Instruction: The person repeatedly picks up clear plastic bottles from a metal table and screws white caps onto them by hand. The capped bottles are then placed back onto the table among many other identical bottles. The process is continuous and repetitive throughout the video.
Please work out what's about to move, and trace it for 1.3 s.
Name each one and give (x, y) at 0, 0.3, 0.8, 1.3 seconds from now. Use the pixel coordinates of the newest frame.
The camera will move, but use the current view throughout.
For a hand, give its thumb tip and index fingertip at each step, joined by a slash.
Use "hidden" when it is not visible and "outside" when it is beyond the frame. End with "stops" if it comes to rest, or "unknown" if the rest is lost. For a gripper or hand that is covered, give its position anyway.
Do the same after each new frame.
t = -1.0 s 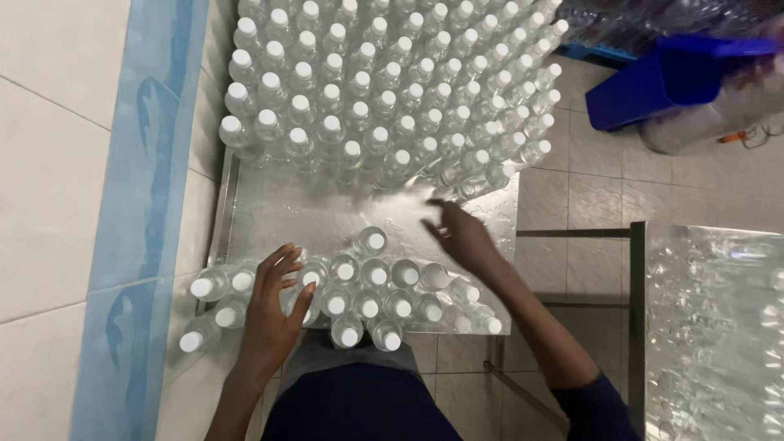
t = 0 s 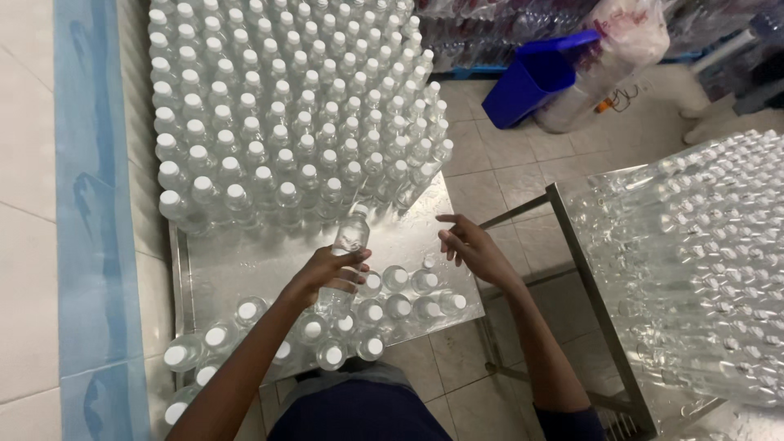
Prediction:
clear plastic bottle with white cap: (348, 249) (343, 248) (346, 243) (361, 236)
left hand: (369, 254)/(361, 254) (366, 242)/(360, 245) (368, 233)/(358, 240) (382, 274)/(367, 236)
right hand: (443, 233)/(439, 219) (458, 262)/(448, 253) (440, 271)/(433, 269) (426, 254)/(424, 226)

